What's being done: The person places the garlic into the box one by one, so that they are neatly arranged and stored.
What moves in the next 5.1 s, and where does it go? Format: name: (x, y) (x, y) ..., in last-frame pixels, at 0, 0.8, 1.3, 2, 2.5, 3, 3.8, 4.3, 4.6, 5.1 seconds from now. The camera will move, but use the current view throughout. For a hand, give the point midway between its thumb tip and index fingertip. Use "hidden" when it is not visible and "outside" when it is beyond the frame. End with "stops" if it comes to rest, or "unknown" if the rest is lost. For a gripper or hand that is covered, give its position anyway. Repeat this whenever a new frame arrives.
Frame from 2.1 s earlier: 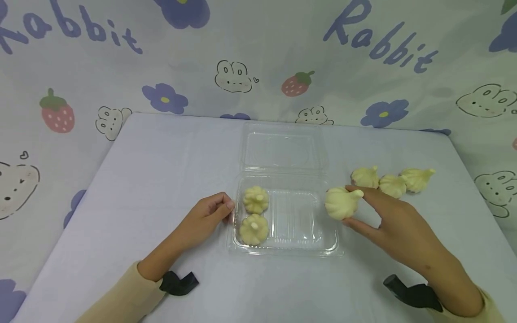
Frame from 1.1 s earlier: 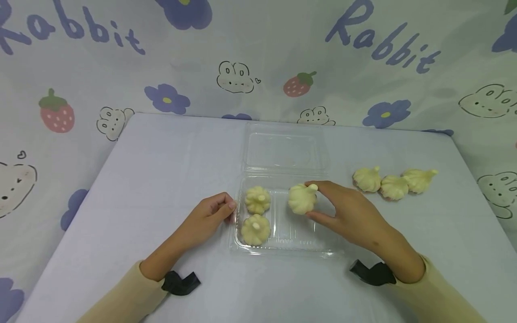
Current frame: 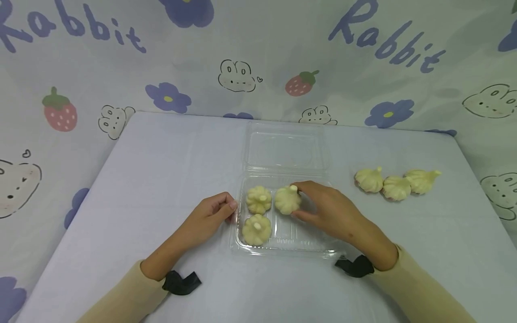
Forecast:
right hand: (289, 202) (286, 203) (284, 202) (284, 203) (284, 202) (285, 203) (285, 202) (289, 200) (294, 199) (313, 197)

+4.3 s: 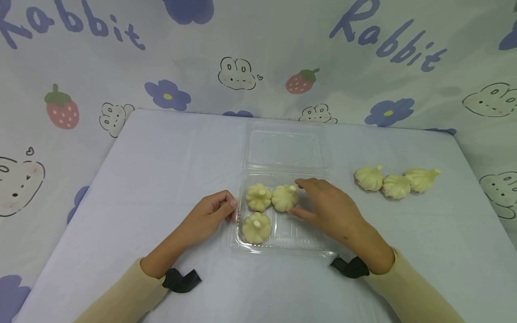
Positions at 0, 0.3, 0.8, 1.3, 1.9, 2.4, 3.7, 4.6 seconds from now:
right hand: (290, 199) (294, 198) (313, 196) (349, 196) (388, 191) (402, 187) (396, 187) (395, 190)

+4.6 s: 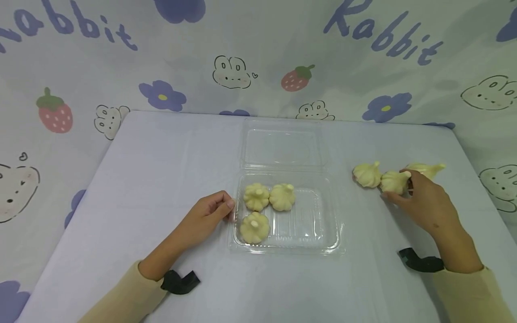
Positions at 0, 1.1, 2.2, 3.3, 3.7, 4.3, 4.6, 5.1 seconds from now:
white garlic bulb: (394, 183) (395, 183) (400, 183) (339, 198) (315, 208) (294, 217) (291, 220) (286, 223)
right hand: (394, 187) (395, 186) (398, 186) (340, 204) (315, 212) (293, 221) (289, 223) (286, 226)

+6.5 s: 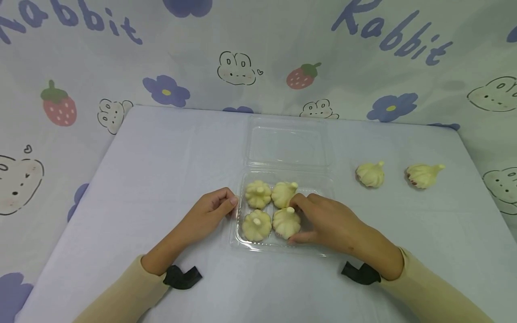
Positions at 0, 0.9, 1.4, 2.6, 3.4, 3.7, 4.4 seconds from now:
right hand: (288, 229) (288, 229) (288, 228) (292, 228) (316, 218) (342, 206) (384, 184)

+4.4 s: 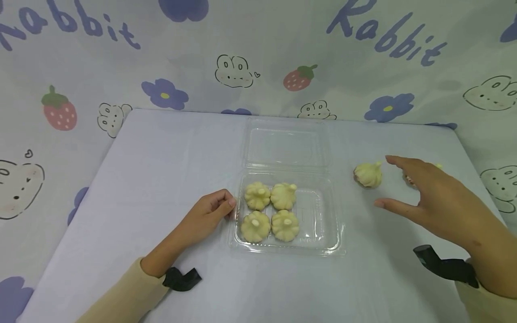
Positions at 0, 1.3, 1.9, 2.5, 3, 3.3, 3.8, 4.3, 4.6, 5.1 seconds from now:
right hand: (381, 184) (372, 173) (368, 174) (368, 174) (368, 173) (367, 174) (369, 174) (372, 173) (372, 173) (364, 175)

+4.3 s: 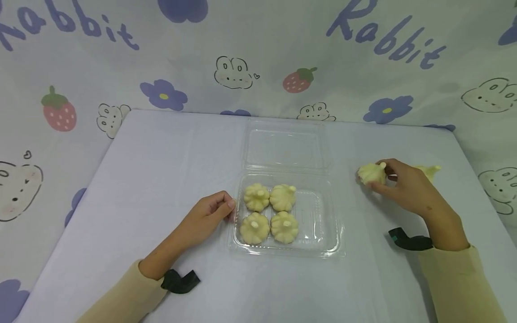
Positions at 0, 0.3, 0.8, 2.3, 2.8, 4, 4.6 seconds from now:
white garlic bulb: (372, 174) (371, 174) (363, 176) (308, 194) stops
right hand: (371, 174) (371, 174) (363, 177) (308, 198) (307, 200) (310, 200) (315, 198)

